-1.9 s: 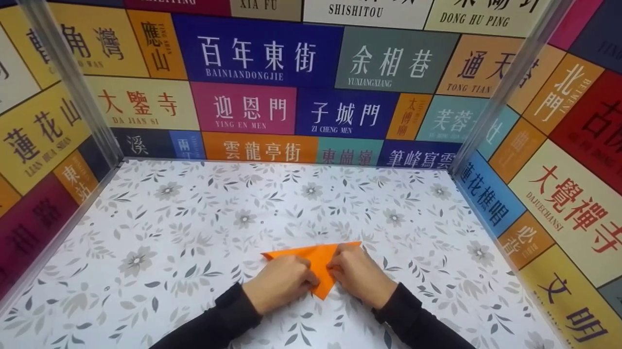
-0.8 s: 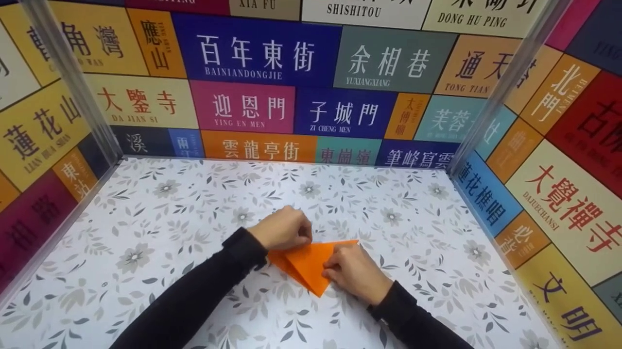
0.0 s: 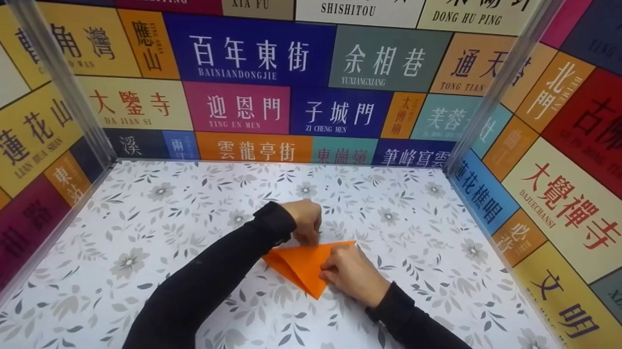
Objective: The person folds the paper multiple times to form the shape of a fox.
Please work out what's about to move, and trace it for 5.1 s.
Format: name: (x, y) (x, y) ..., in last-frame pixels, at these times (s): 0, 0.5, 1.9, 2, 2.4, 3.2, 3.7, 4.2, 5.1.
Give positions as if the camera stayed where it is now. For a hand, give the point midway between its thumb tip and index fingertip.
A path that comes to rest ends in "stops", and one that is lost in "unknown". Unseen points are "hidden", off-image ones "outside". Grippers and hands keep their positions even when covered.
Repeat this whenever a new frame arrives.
left hand: (319, 237) (322, 239) (315, 240) (313, 240) (306, 240) (302, 241) (291, 244) (281, 245) (260, 247)

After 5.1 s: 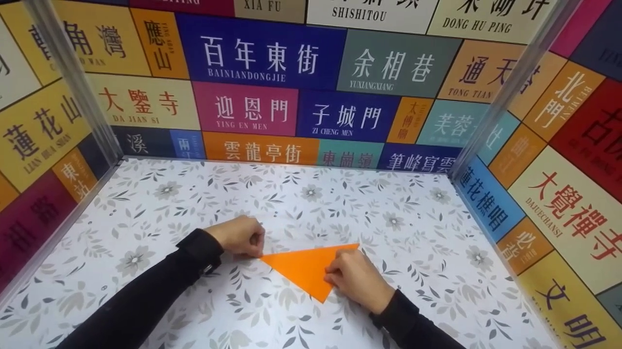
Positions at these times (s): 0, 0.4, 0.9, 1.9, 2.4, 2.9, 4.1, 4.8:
left hand: (265, 249) (264, 249) (264, 249) (287, 249) (307, 262) (307, 264) (306, 256) (305, 241)

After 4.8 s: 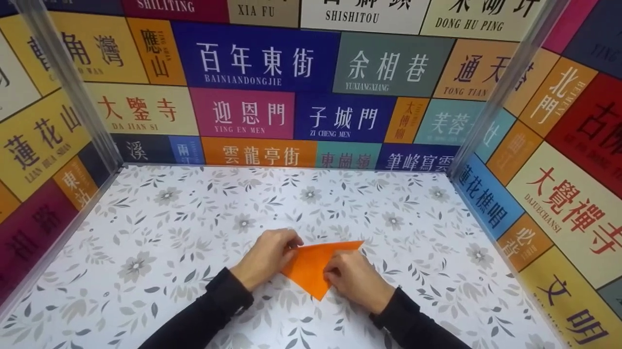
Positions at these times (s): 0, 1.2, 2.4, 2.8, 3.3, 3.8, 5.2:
orange origami paper: (311, 265) (308, 246) (311, 246) (311, 248) (307, 245) (304, 234) (305, 238)
left hand: (305, 243) (306, 230) (310, 232) (309, 232) (304, 230) (292, 221) (294, 226)
right hand: (331, 269) (325, 229) (326, 233) (326, 233) (327, 231) (347, 220) (347, 214)

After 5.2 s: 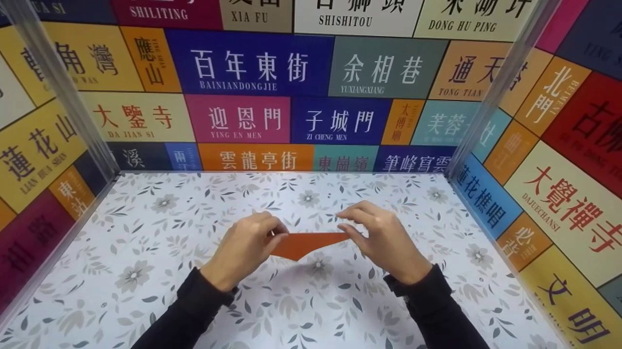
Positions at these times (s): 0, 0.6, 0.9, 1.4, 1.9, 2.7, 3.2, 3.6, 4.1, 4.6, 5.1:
orange origami paper: (303, 243) (302, 249) (305, 250) (310, 255) (309, 258) (319, 239) (322, 238) (326, 234) (322, 239) (316, 251) (312, 257)
left hand: (292, 231) (299, 235) (301, 235) (310, 243) (310, 245) (285, 224) (282, 222) (276, 219) (284, 219) (301, 236) (305, 244)
right hand: (344, 218) (321, 237) (322, 238) (322, 242) (321, 243) (348, 227) (349, 225) (355, 223) (347, 228) (337, 236) (330, 241)

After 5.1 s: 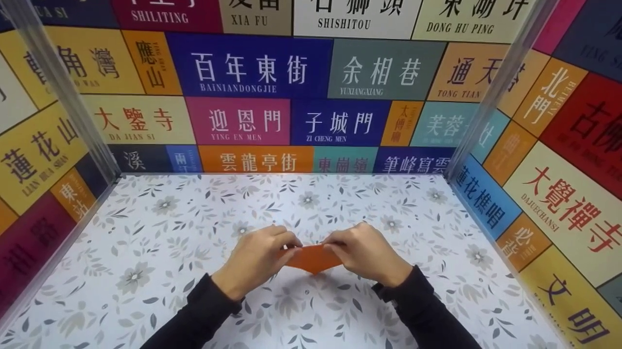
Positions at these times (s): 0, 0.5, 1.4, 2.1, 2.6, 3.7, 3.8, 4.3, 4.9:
orange origami paper: (312, 258) (310, 256) (310, 261) (314, 269) (312, 274) (316, 274) (316, 274) (311, 271) (311, 270)
left hand: (305, 245) (301, 239) (299, 238) (294, 246) (287, 251) (305, 269) stops
right hand: (330, 242) (331, 240) (335, 233) (337, 242) (338, 250) (336, 247) (334, 251) (327, 284) (324, 293)

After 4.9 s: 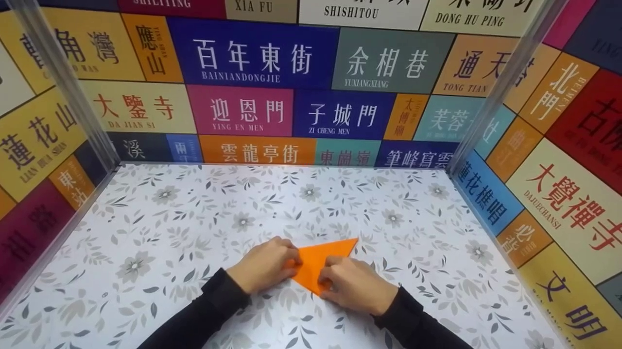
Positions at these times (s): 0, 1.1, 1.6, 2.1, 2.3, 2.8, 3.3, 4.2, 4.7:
right hand: (325, 285) (324, 277) (322, 279) (322, 274) (322, 273) (322, 268) (323, 259) (317, 246) (318, 245)

